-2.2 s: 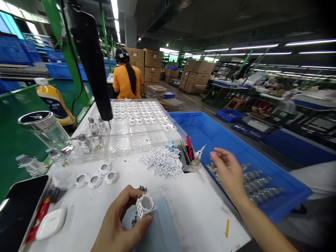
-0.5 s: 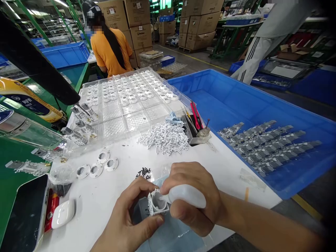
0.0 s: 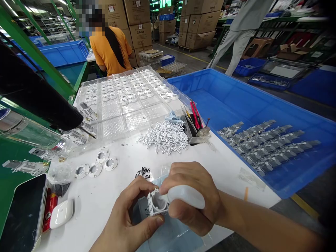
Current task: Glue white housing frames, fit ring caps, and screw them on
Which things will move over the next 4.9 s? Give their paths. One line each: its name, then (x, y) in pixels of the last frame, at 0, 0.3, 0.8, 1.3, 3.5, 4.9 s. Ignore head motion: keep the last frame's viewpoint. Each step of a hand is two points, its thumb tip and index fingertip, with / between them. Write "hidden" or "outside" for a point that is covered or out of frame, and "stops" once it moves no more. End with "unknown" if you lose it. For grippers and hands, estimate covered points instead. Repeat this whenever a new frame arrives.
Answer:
translucent glue bottle: (184, 197) (185, 196) (185, 198) (196, 186) (208, 126) (206, 130)
right hand: (170, 215)/(163, 200) (169, 213)/(164, 199) (170, 215)/(165, 201) (186, 199)/(170, 189) (217, 123)/(219, 116) (213, 122)/(212, 116)

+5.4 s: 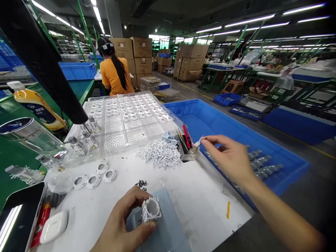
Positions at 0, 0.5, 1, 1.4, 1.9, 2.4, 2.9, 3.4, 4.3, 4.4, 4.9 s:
white lattice housing frame: (151, 210) (151, 210) (152, 210) (152, 210) (152, 211) (153, 211) (153, 212) (153, 212) (159, 232) (159, 240) (155, 239)
thin metal pick tool: (205, 144) (168, 195) (167, 193) (199, 163) (206, 142) (190, 169) (163, 198) (182, 194) hidden hidden hidden
left hand: (155, 221)/(153, 207) (155, 220)/(153, 205) (154, 222)/(153, 203) (155, 220)/(153, 208) (156, 220)/(154, 208) (153, 223)/(152, 204) (153, 226)/(153, 204) (155, 225)/(154, 206) outside/(161, 224) outside/(165, 234) outside/(165, 230)
right hand: (204, 141)/(202, 140) (181, 193)/(178, 189) (180, 188)/(177, 187) (217, 157)/(215, 157) (204, 141)/(203, 142) (207, 165)/(205, 161) (171, 197)/(168, 198) (201, 187)/(198, 187) (160, 167)/(159, 165) (135, 176)/(132, 174) (108, 178)/(108, 174)

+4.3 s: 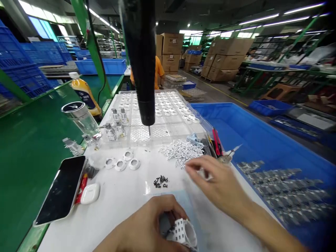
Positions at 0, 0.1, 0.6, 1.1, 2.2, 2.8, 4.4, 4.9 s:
white lattice housing frame: (184, 233) (184, 241) (180, 238) (179, 232) (170, 195) (178, 209) (163, 216) (157, 219)
white ring cap: (134, 164) (134, 164) (134, 164) (145, 167) (191, 195) (189, 207) (171, 211) (166, 215)
black electric screwdriver: (142, 56) (142, 56) (142, 56) (142, 56) (142, 56) (142, 56) (118, 59) (230, 180)
left hand: outside/(185, 226) outside/(190, 237) outside/(189, 233) outside/(182, 222) (180, 204)/(178, 196) (183, 217)/(187, 198) (169, 246)/(171, 197) (175, 244)/(175, 204)
right hand: (190, 168)/(188, 166) (162, 171)/(158, 168) (134, 166)/(134, 163) (148, 168)/(149, 171) (197, 206)/(188, 183) (199, 218)/(185, 198) (90, 75)/(101, 49) unknown

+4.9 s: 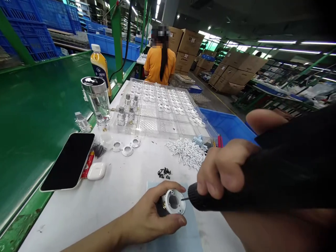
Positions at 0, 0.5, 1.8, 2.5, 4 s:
white lattice housing frame: (170, 203) (170, 203) (178, 225) (152, 183) (161, 199)
white ring cap: (175, 202) (175, 203) (186, 234) (155, 183) (165, 199)
black electric screwdriver: (268, 178) (254, 174) (240, 128) (218, 140) (258, 176)
left hand: (190, 226)/(186, 194) (188, 227)/(183, 198) (186, 249)/(189, 217) (162, 183)/(163, 179) (179, 209)/(168, 193)

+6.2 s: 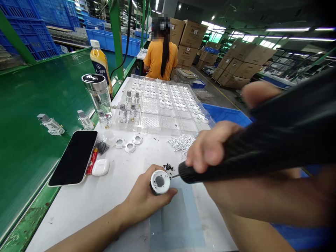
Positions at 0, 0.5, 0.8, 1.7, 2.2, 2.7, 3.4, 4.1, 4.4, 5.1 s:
white lattice housing frame: (158, 183) (153, 167) (152, 175) (155, 180) (155, 181) (167, 192) (167, 193) (166, 197) (167, 196) (152, 176)
white ring cap: (160, 182) (151, 159) (153, 166) (159, 176) (158, 178) (173, 191) (172, 192) (170, 195) (170, 195) (153, 170)
black electric screwdriver: (262, 143) (199, 141) (242, 134) (243, 137) (245, 138) (254, 144) (276, 158) (261, 167) (250, 165) (273, 141)
left hand: (172, 187)/(166, 177) (163, 169)/(156, 164) (166, 176)/(157, 172) (168, 182)/(161, 175) (171, 187)/(161, 175) (176, 206)/(176, 186) (174, 206)/(176, 186) (175, 206)/(176, 194) (175, 206)/(175, 193) (166, 178)/(161, 174)

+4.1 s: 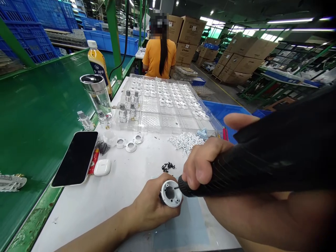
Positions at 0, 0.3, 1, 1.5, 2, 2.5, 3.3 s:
white lattice housing frame: (168, 195) (169, 194) (153, 174) (154, 176) (153, 174) (154, 176) (152, 168)
white ring cap: (172, 193) (172, 193) (154, 169) (155, 171) (154, 170) (156, 173) (151, 161)
black electric screwdriver: (265, 161) hidden (277, 135) (216, 136) (226, 133) (234, 130) (231, 87)
left hand: (178, 204)/(178, 192) (177, 204)/(178, 191) (168, 176)/(162, 172) (168, 175)/(165, 172) (169, 174)/(165, 171) (169, 177)/(166, 174) (168, 169)/(160, 157)

